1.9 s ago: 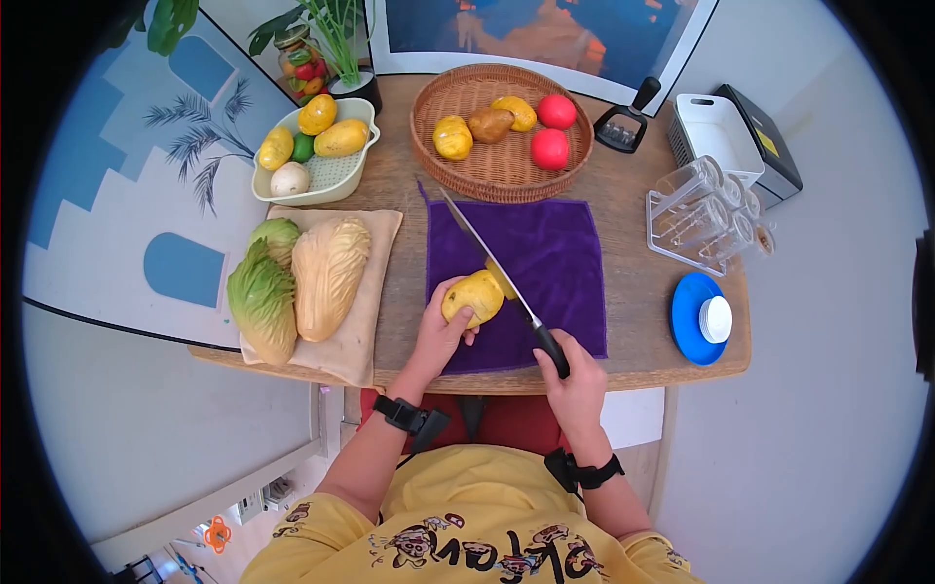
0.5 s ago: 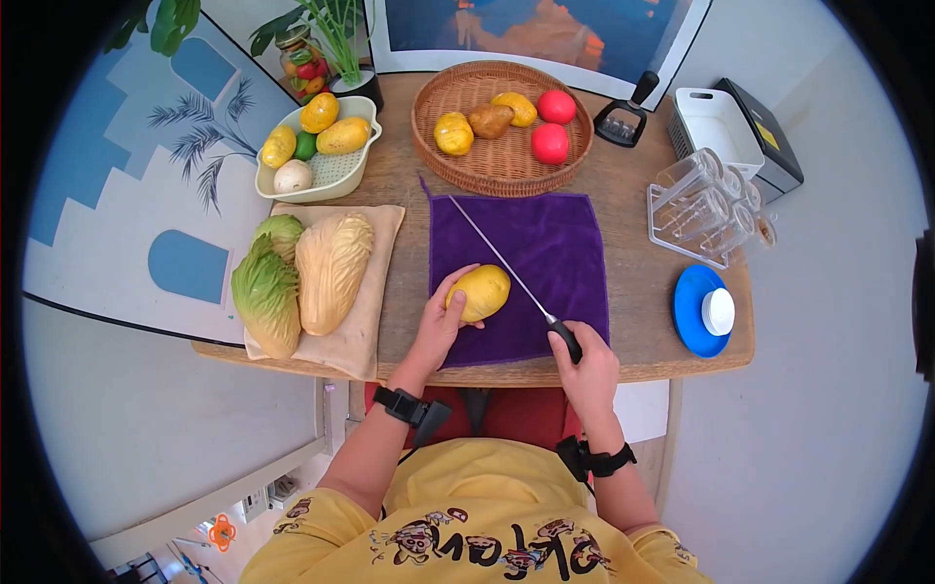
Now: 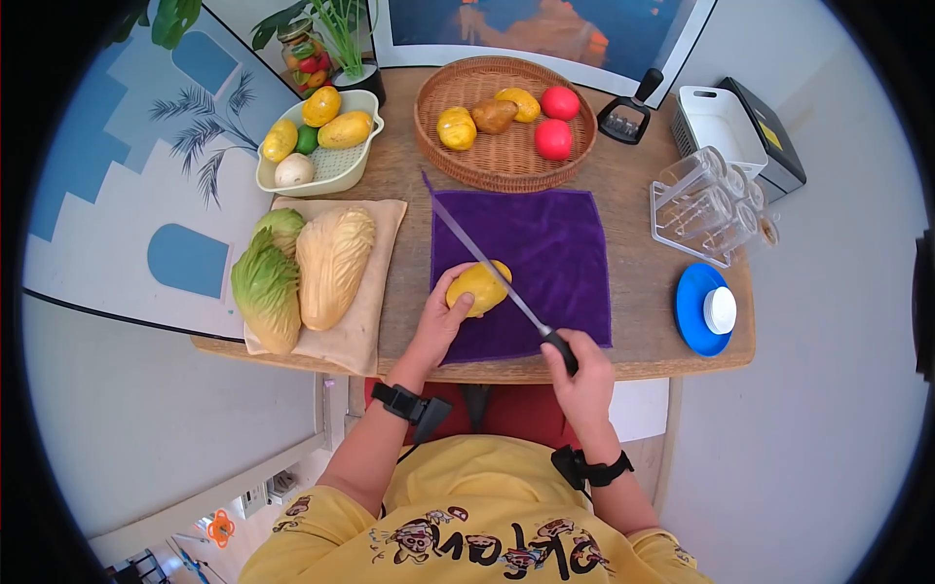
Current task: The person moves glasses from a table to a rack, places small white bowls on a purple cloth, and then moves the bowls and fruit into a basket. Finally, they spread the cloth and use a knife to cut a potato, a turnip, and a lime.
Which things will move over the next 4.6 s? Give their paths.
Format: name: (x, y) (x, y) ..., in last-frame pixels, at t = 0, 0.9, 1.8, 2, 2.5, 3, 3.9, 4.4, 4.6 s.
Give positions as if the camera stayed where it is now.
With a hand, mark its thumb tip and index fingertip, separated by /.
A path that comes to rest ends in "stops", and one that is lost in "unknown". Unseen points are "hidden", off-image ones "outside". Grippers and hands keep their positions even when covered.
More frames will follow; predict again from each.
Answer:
yellow potato: (478, 289) (479, 286) (479, 292) (485, 290) (500, 272) stops
black-handled kitchen knife: (504, 285) (519, 273) (502, 294) (511, 277) (565, 263) (568, 263) (576, 254) stops
left hand: (471, 288)/(475, 266) (474, 290)/(478, 265) (477, 293)/(480, 267) (487, 298)/(482, 266) (493, 293)/(473, 247) unknown
right hand: (542, 346)/(553, 341) (559, 333)/(570, 328) (543, 351)/(554, 344) (550, 341)/(561, 334) (574, 318)/(576, 323) stops

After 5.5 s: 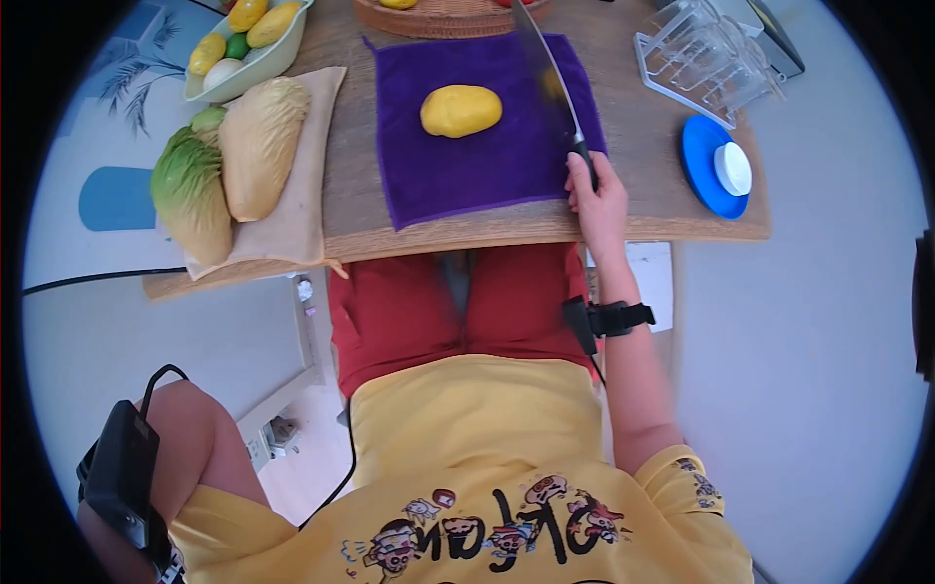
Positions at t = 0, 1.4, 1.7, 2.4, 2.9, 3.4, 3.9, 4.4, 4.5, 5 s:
yellow potato: (460, 111) (460, 111) (460, 111) (460, 111) (467, 113) (447, 121) stops
black-handled kitchen knife: (560, 88) (556, 86) (556, 86) (555, 88) (555, 86) (550, 85) (502, 98) (498, 108) (510, 95) (457, 136)

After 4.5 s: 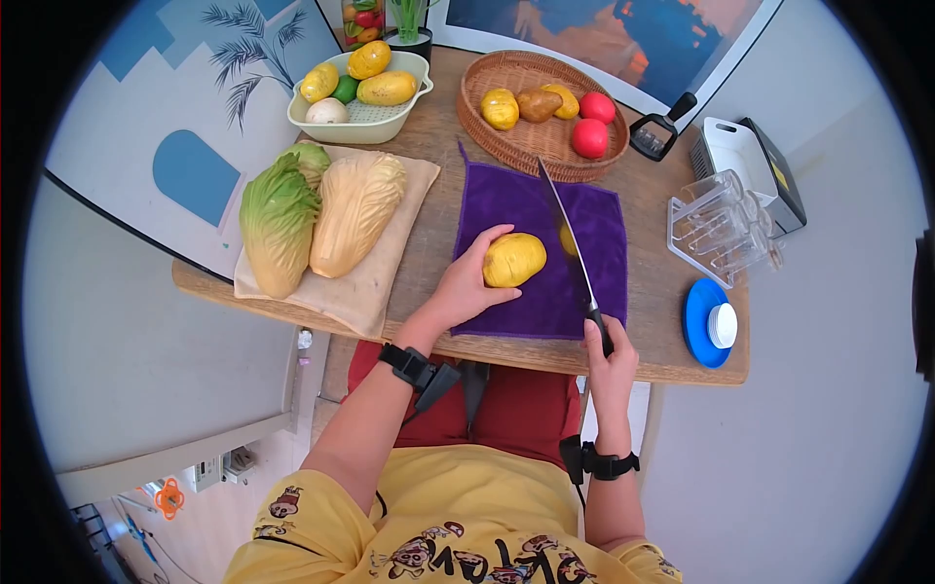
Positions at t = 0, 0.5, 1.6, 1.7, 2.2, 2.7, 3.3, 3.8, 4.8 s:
black-handled kitchen knife: (574, 251) (527, 274) (568, 264) (566, 265) (558, 265) (538, 274) (548, 270) (562, 268) (550, 271)
left hand: (517, 294)/(513, 230) (515, 295)/(512, 233) (518, 270)/(516, 233) (518, 271)/(516, 233) (519, 278)/(516, 235) stops
right hand: (587, 322)/(592, 322) (559, 344)/(566, 338) (586, 329)/(592, 329) (583, 331)/(591, 331) (576, 336)/(583, 334) (568, 346)/(576, 341) (573, 343)/(582, 340) (584, 339)/(592, 336) (578, 343)/(584, 340)

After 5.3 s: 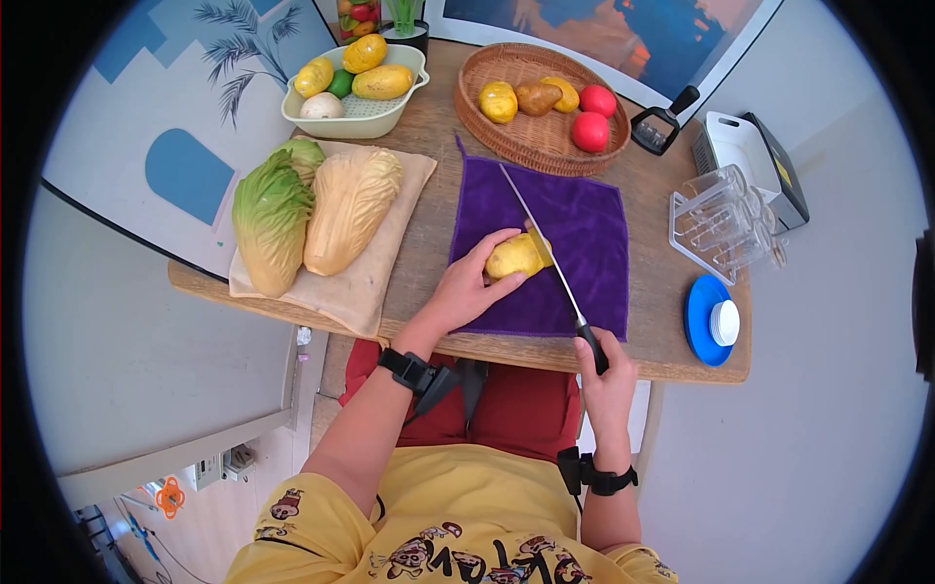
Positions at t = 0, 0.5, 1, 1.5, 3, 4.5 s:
black-handled kitchen knife: (552, 263) (558, 262) (554, 262) (543, 268) (546, 263) (528, 274)

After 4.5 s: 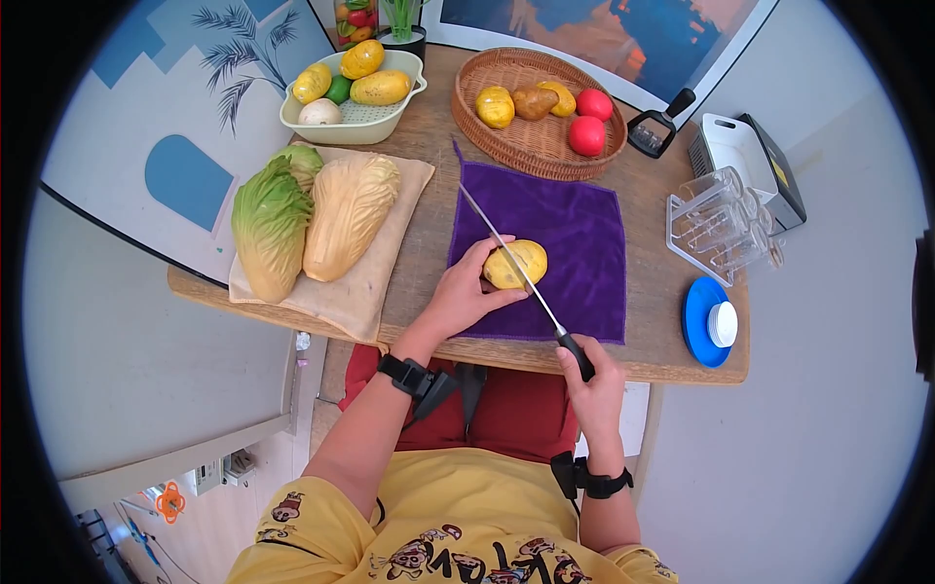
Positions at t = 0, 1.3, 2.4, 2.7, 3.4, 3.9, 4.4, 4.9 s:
black-handled kitchen knife: (526, 279) (555, 268) (524, 286) (543, 272) (531, 279) (536, 277) (530, 279) (546, 270)
left hand: (520, 296)/(510, 237) (513, 284)/(505, 247) (501, 267)/(508, 245) (507, 274)/(511, 247) (497, 265)/(508, 248) (503, 267)/(511, 249) (517, 288)/(514, 253) (522, 298)/(517, 254)
right hand: (562, 347)/(571, 341) (581, 345)/(588, 340) (555, 354)/(564, 349) (567, 349)/(577, 345) (561, 353)/(572, 348) (564, 351)/(575, 348) (562, 352)/(572, 346) (570, 345)/(578, 342)

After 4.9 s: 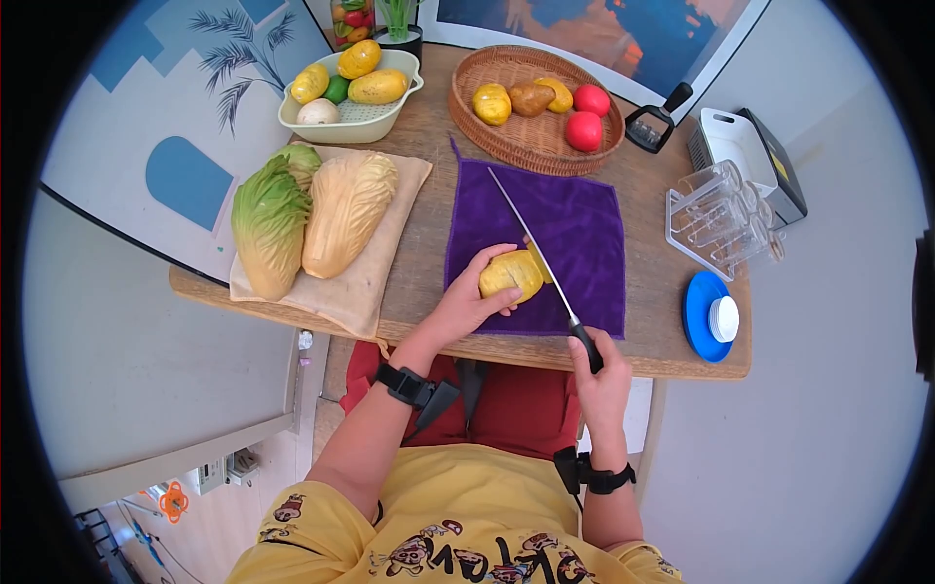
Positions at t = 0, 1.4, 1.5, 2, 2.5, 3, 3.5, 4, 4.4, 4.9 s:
black-handled kitchen knife: (544, 264) (556, 259) (558, 259) (537, 264) (526, 283) (543, 270) stops

